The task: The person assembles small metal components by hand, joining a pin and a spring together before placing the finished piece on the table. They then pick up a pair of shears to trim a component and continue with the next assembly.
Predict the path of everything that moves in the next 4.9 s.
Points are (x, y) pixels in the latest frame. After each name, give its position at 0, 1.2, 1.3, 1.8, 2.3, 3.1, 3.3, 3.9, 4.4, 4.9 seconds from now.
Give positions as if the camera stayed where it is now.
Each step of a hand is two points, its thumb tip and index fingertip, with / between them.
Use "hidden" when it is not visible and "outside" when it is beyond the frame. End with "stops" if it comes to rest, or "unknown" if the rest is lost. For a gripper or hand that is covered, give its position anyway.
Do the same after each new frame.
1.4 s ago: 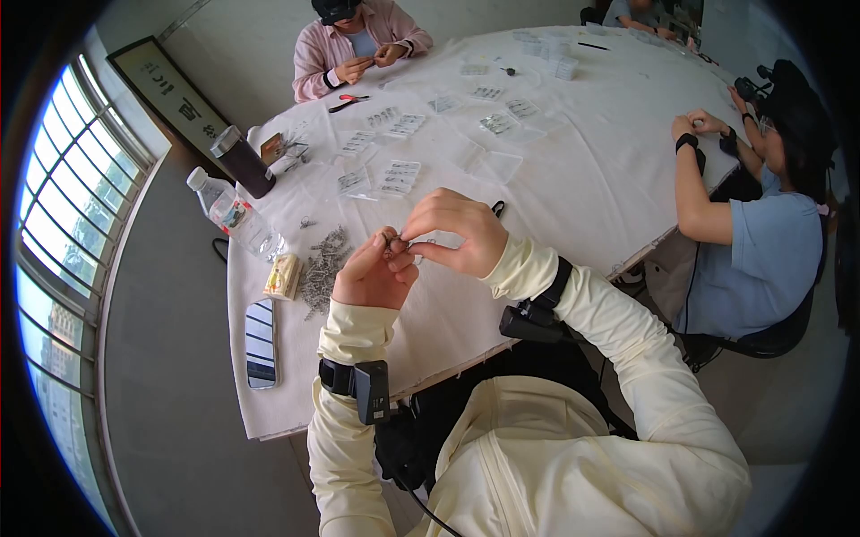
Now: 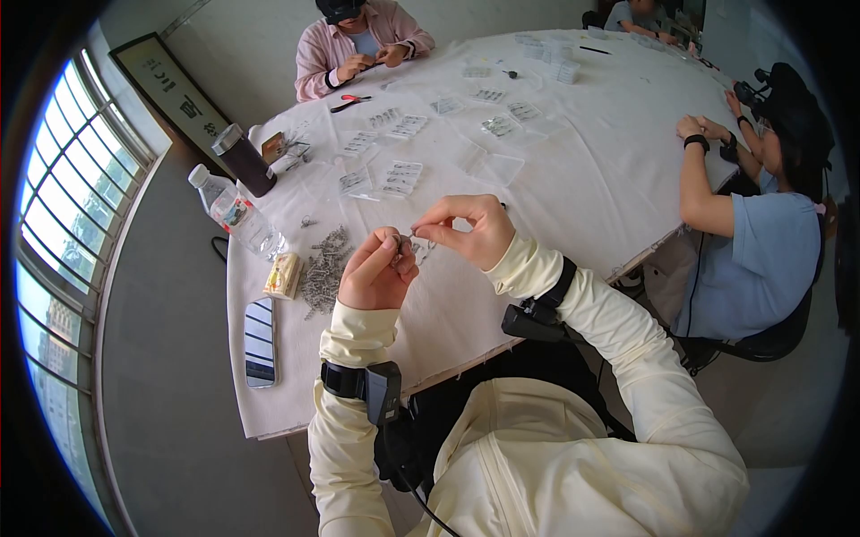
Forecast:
right hand: (423, 233)/(418, 228) (422, 231)/(422, 230) (423, 234)/(422, 232) (423, 235)/(423, 229) (432, 233)/(438, 234) (424, 242)/(427, 234) stops

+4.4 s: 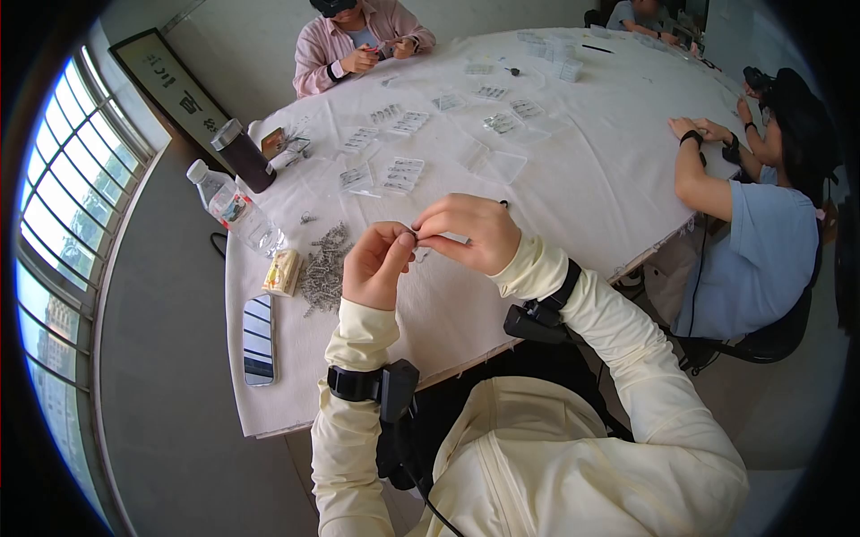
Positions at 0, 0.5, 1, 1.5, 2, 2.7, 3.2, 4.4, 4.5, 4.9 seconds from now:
right hand: (428, 244)/(427, 233) (428, 243)/(425, 232) (428, 242)/(429, 230) (429, 240)/(437, 229) (437, 226)/(432, 218) (432, 232)/(434, 225) (433, 231)/(434, 226) (432, 236)/(433, 228) (432, 235)/(434, 228) (434, 230)/(438, 226)

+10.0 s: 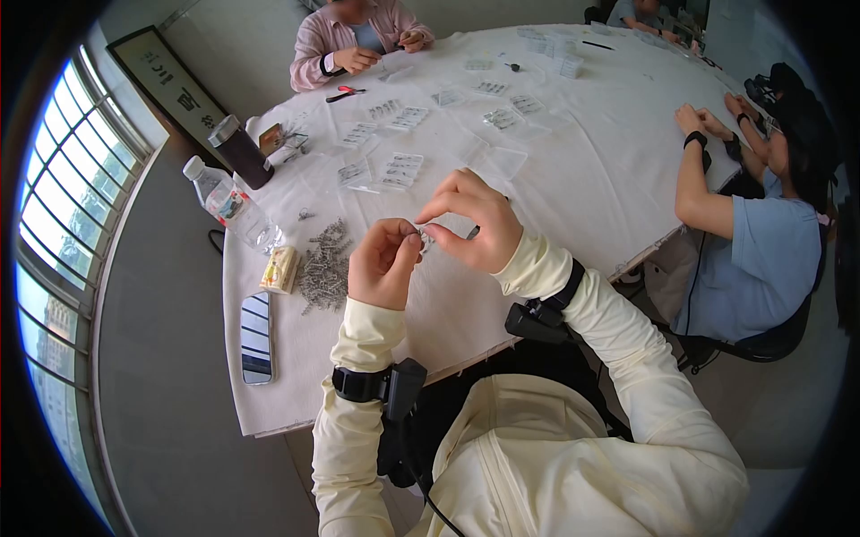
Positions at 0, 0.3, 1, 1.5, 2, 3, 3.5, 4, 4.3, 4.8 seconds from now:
right hand: (437, 228)/(433, 217) (433, 231)/(432, 225) (435, 230)/(436, 223) (437, 232)/(437, 225) (440, 234)/(438, 227) (436, 241)/(436, 235) (436, 232)/(438, 225) stops

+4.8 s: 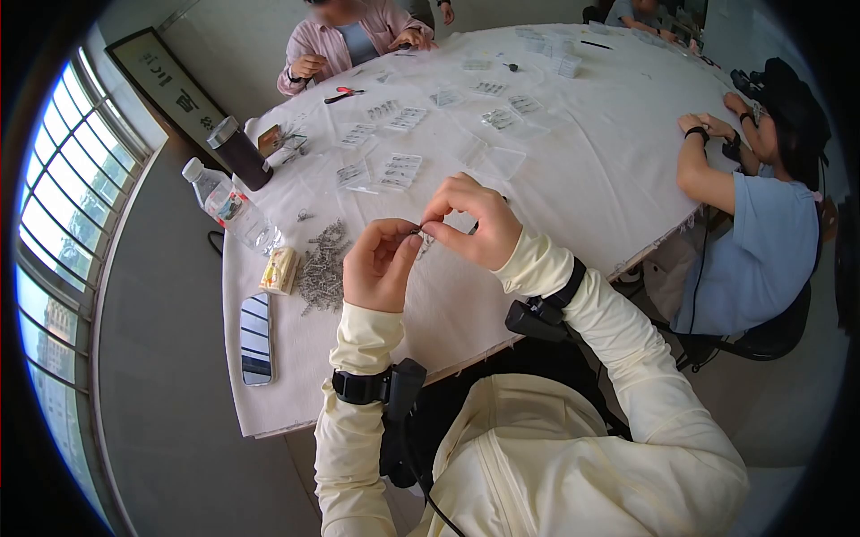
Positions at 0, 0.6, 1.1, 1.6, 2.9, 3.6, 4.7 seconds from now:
small dark metal component: (417, 230) (423, 232) (409, 227) (410, 227) (397, 229) (406, 227) (409, 227)
left hand: (414, 239)/(412, 229) (415, 242)/(415, 230) (405, 239)/(407, 230) (408, 235)/(408, 224) (391, 232)/(388, 224) (405, 237)/(401, 231) (408, 236)/(403, 230)
right hand: (435, 230)/(435, 220) (440, 222)/(447, 218) (437, 228)/(441, 223) (431, 243)/(432, 233) (430, 252)/(428, 246) (422, 227)/(428, 225) (426, 224)/(433, 220)

